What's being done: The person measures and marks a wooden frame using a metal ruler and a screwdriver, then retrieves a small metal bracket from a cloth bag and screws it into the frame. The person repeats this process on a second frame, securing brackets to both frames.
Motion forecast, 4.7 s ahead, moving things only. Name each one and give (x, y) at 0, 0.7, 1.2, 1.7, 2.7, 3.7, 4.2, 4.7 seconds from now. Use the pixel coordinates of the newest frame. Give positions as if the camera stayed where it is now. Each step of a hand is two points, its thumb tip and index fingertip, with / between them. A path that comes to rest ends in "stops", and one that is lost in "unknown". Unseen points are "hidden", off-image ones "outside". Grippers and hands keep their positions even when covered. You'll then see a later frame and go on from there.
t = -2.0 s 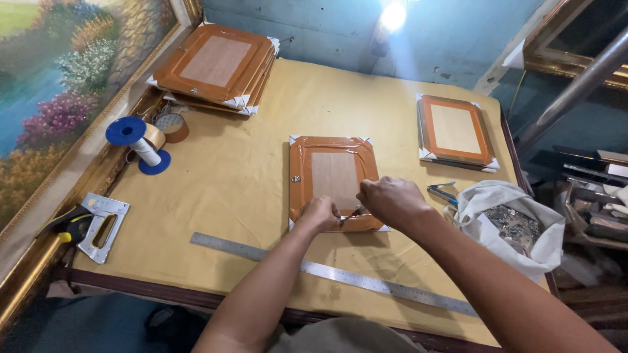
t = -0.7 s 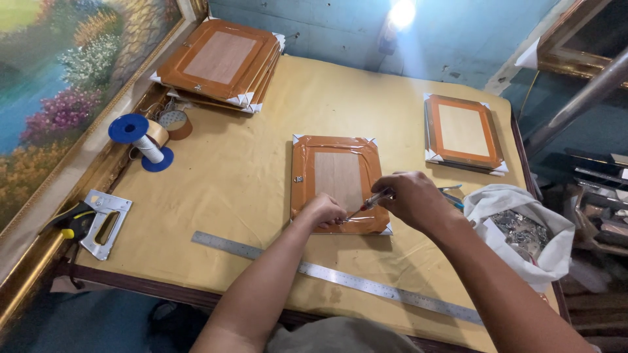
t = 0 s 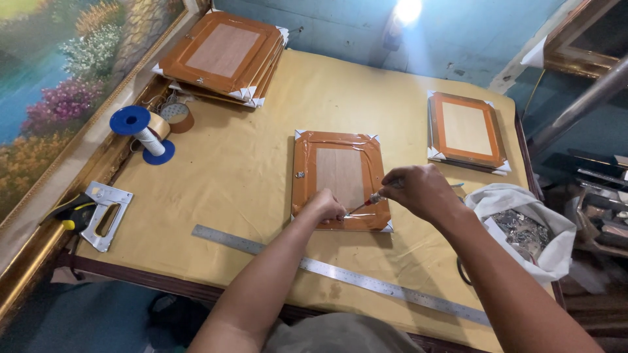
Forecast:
small screwdriver: (373, 199) (369, 198) (366, 199) (366, 199) (361, 206) stops
left hand: (343, 218)/(343, 215) (342, 217)/(343, 217) (344, 217)/(345, 218) (341, 219)/(342, 220) (342, 223)/(344, 215) (338, 222)/(339, 217) (341, 220)/(338, 218) (338, 233)/(341, 221)
right hand: (382, 192)/(384, 185) (380, 190)/(380, 186) (378, 194)/(369, 191) (378, 194)/(369, 192) (372, 207)/(363, 193) (361, 199)/(371, 190) (374, 203)/(358, 182) (371, 194)/(370, 195)

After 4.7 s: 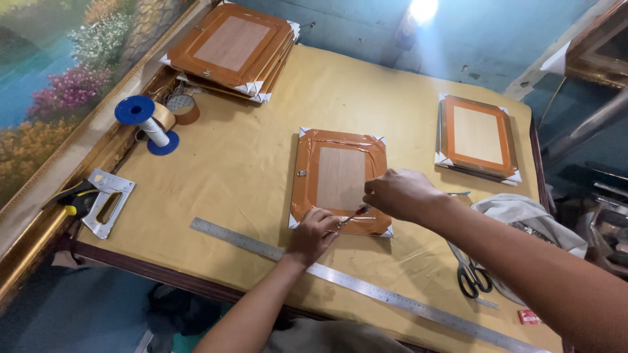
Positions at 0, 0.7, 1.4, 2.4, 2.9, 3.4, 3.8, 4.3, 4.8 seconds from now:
wooden picture frame with brown taped back: (341, 180) (337, 177) (334, 177) (338, 177) (338, 177) (335, 176) (333, 176) stops
small screwdriver: (361, 210) (358, 211) (359, 213) (358, 213) (358, 215) (351, 215) (348, 214) stops
right hand: (370, 197)/(370, 198) (368, 212)/(368, 213) (369, 213)/(370, 214) (375, 217)/(367, 218) (370, 222)/(364, 226) (363, 220)/(362, 214) (362, 211)/(366, 205) (364, 215)/(368, 216) (357, 209)/(365, 211)

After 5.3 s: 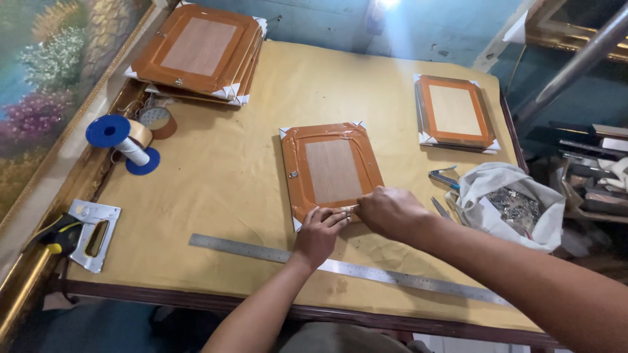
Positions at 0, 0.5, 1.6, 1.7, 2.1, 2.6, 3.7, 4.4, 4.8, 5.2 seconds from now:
right hand: (364, 213)/(372, 218) (369, 204)/(366, 202) (359, 206)/(365, 190) (364, 203)/(356, 212) (355, 201)/(369, 194) (356, 202)/(358, 184) (364, 200)/(361, 206) (349, 198)/(348, 201) (359, 210)/(362, 211) (371, 204)/(348, 195)

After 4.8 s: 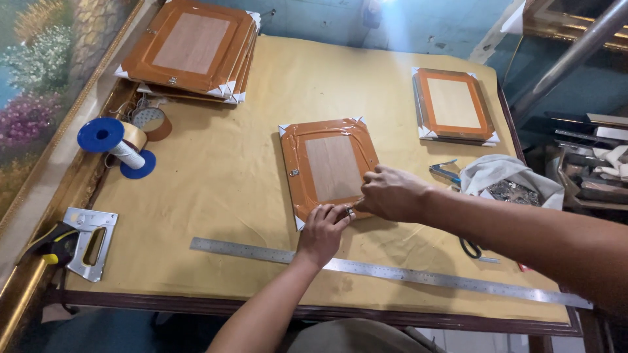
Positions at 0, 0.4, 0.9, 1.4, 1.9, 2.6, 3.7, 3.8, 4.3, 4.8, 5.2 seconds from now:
small screwdriver: (357, 203) (362, 199) (366, 197) (368, 196) (370, 200) (364, 201) (369, 197) (363, 201) (364, 196) (360, 201) (361, 201)
right hand: (368, 208)/(371, 209) (380, 201)/(355, 193) (378, 204)/(364, 181) (381, 203)/(364, 175) (394, 203)/(369, 196) (373, 199)/(374, 197) (391, 197)/(371, 198) (385, 198)/(371, 203) (372, 194)/(368, 197) (374, 198)/(377, 204) (377, 199)/(374, 204)

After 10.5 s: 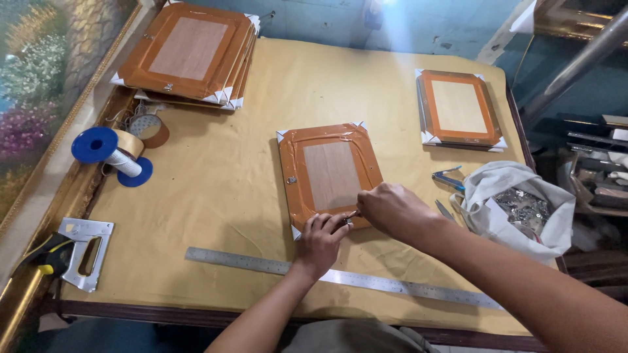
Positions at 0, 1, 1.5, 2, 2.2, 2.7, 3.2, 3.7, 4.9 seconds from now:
right hand: (368, 211)/(367, 210) (372, 215)/(363, 217) (379, 213)/(366, 215) (374, 214)/(362, 193) (364, 204)/(370, 214) stops

